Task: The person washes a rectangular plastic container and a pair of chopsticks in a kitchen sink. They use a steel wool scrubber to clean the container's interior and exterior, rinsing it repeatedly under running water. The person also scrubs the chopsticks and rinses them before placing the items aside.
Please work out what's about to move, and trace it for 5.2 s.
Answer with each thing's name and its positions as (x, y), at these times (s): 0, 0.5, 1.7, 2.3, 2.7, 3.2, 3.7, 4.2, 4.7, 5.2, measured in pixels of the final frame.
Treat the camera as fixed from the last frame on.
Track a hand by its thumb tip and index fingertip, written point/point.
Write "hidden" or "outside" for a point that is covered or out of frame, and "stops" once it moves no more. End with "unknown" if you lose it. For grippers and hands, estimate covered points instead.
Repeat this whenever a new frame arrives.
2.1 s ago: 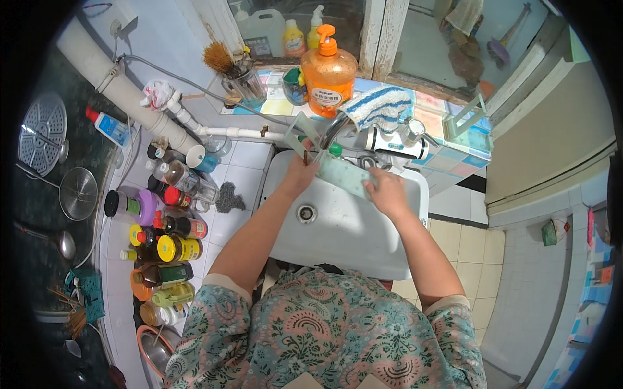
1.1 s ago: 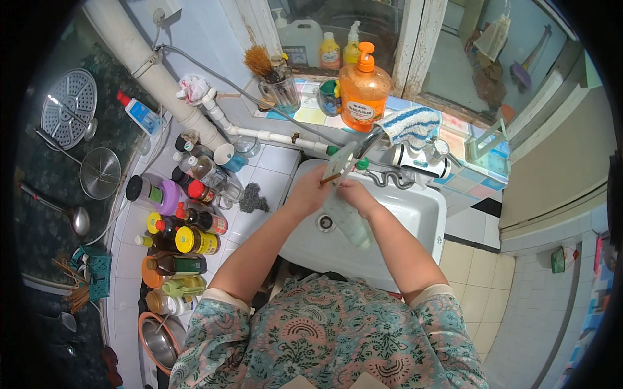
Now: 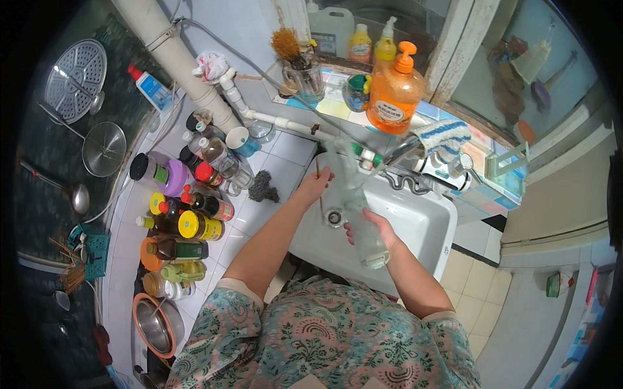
pale green translucent plastic container with hinged lid: (360, 220) (374, 228) (358, 236) (365, 224) (370, 222) (371, 226) (372, 233) (371, 234) (376, 239) (380, 231)
brown wooden chopsticks: (319, 185) hidden (319, 203) stops
gray steel wool scrubber: (262, 188) (262, 188) (361, 203) (358, 202) (363, 186) (351, 174) (364, 208) (365, 211) (372, 229) (365, 208)
left hand: (329, 169)/(331, 178) (319, 224)/(319, 222) (357, 212)/(363, 199) (357, 205)/(355, 198) (361, 198)/(364, 182) (356, 189)/(354, 175) (361, 215)/(363, 205) (361, 219)/(365, 208) (364, 231)/(371, 217) (360, 211)/(365, 198)
right hand: (366, 210)/(349, 215) (380, 218)/(364, 223) (367, 209)/(352, 219) (373, 201)/(359, 211) (361, 224)/(368, 204) (368, 225)/(365, 223) (372, 222)/(362, 223) (383, 208)/(360, 219) (385, 204)/(362, 216) (389, 205)/(366, 215)

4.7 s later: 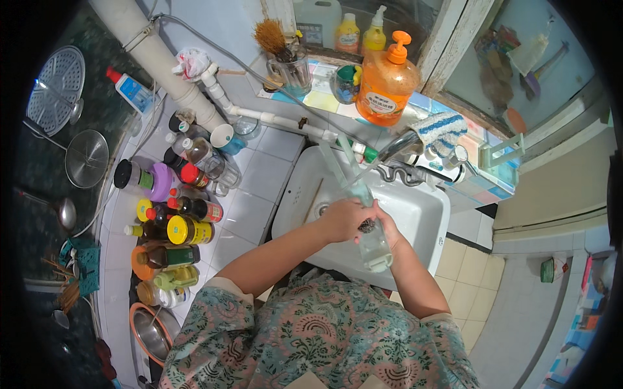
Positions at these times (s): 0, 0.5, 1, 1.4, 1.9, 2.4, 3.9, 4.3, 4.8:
pale green translucent plastic container with hinged lid: (370, 233) (374, 225) (374, 226) (373, 229) (365, 220) (336, 193) (346, 198) (350, 205) (334, 207)
gray steel wool scrubber: (366, 225) (358, 203) (361, 203) (363, 208) (289, 192) (246, 186) (241, 198) stops
left hand: (357, 227)/(365, 212) (352, 206)/(357, 192) (358, 207)/(357, 193) (359, 218)/(364, 206) (292, 186)/(283, 181) (257, 190)/(243, 179) (346, 202)/(334, 180) (344, 217)/(338, 192) (327, 228)/(320, 198)
right hand: (378, 198)/(355, 210) (382, 199)/(359, 210) (385, 202)/(362, 213) (381, 199)/(359, 211) (373, 203)/(354, 212) (335, 181)/(326, 179) (351, 192)/(346, 186) (361, 190)/(354, 188) (342, 208)/(335, 205)

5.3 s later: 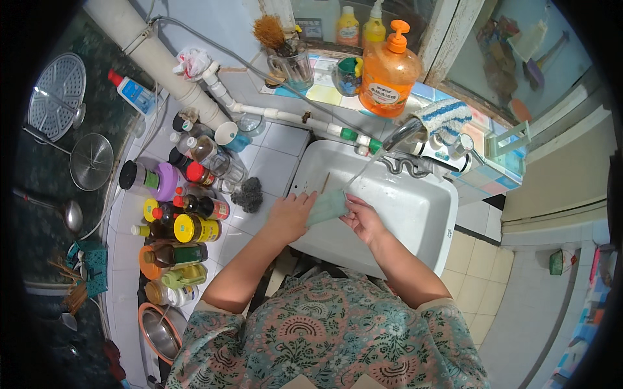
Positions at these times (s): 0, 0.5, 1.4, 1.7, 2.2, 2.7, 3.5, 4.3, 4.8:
pale green translucent plastic container with hinged lid: (324, 207) (321, 205) (338, 191) (349, 186) (375, 183) (347, 180) (356, 206) (366, 224) (369, 226)
left hand: (303, 229)/(314, 193) (299, 224)/(313, 190) (337, 208)/(334, 200) (346, 179)/(346, 181) (364, 176)/(357, 176) (319, 175)/(322, 184) (341, 214)/(337, 212) (303, 240)/(306, 231) (304, 239)/(307, 232)
right hand: (348, 202)/(345, 195) (346, 202)/(343, 193) (365, 160)/(352, 159) (376, 167)/(375, 164) (394, 177)/(390, 174) (386, 174)/(368, 178) (352, 208)/(348, 214) (368, 246)/(377, 220) (364, 241)/(375, 231)

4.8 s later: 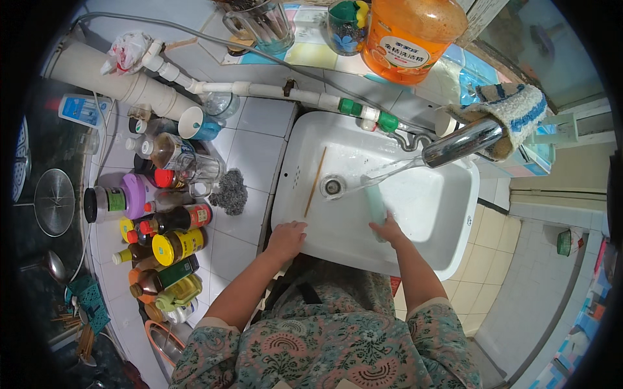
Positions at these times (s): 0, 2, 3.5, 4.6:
pale green translucent plastic container with hinged lid: (376, 206) (364, 203) (365, 195) (366, 212)
left hand: (303, 235)/(305, 225) (350, 240)/(349, 231) (302, 226)/(300, 214) (344, 186)/(347, 178)
right hand: (372, 225)/(383, 211) (368, 223)/(357, 212) (369, 214)/(366, 208) (378, 245)/(365, 240)

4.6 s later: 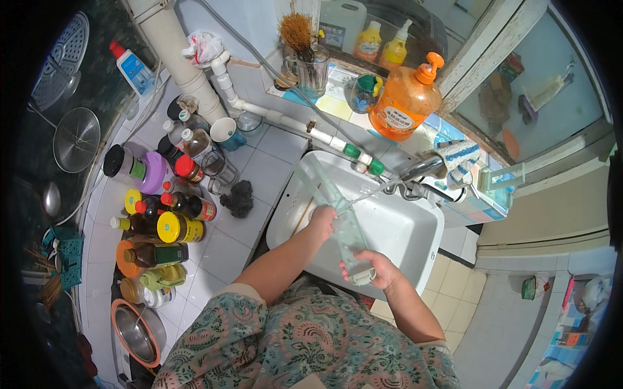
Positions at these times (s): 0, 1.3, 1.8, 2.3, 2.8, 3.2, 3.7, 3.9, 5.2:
pale green translucent plastic container with hinged lid: (349, 233) (328, 211) (353, 213) (323, 172) (323, 174) (309, 183) (313, 190) (320, 194) (370, 230)
left hand: (333, 212)/(336, 208) (315, 171)/(312, 166) (335, 174)/(339, 169) (292, 147)/(294, 142) (289, 161)/(281, 157) (272, 166)/(268, 164) (277, 174)/(269, 173) (284, 177)/(277, 175) (353, 205)/(352, 200)
right hand: (358, 255)/(346, 253) (331, 188)/(326, 189) (345, 192)/(343, 192) (345, 188)/(338, 187) (364, 182)/(350, 180) (352, 191)/(342, 181) (362, 195)/(349, 185) (371, 200)/(356, 189) (396, 247)/(400, 236)

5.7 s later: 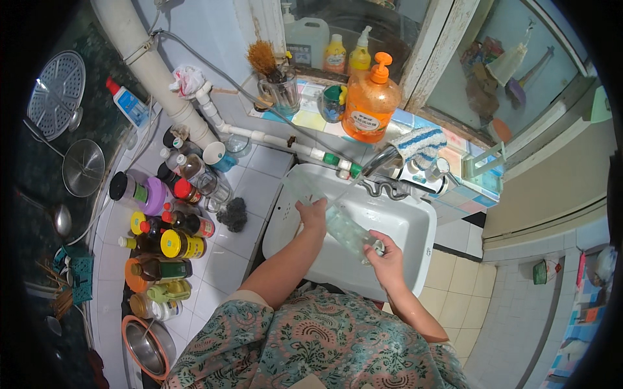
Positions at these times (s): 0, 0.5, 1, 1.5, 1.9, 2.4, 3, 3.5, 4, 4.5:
pale green translucent plastic container with hinged lid: (346, 230) (343, 228) (345, 226) (344, 227) (340, 226) (335, 221) (339, 220) (332, 225) (321, 199) (313, 196)
left hand: (324, 200)/(305, 198) (327, 201)/(319, 199) (323, 209)/(320, 200) (327, 209)/(323, 200) (316, 209)/(317, 197) (320, 208)/(317, 205) (319, 207)/(314, 207) (358, 257)/(363, 226) (325, 199)/(331, 195) (283, 179)/(295, 177)
right hand: (366, 246)/(370, 233) (368, 241)/(370, 228) (370, 239)/(372, 227) (371, 239)/(373, 227) (368, 241)/(368, 229) (359, 248)/(358, 233) (364, 245)/(360, 235) (356, 228)/(354, 224) (328, 200)/(332, 190) (346, 189)/(338, 195)

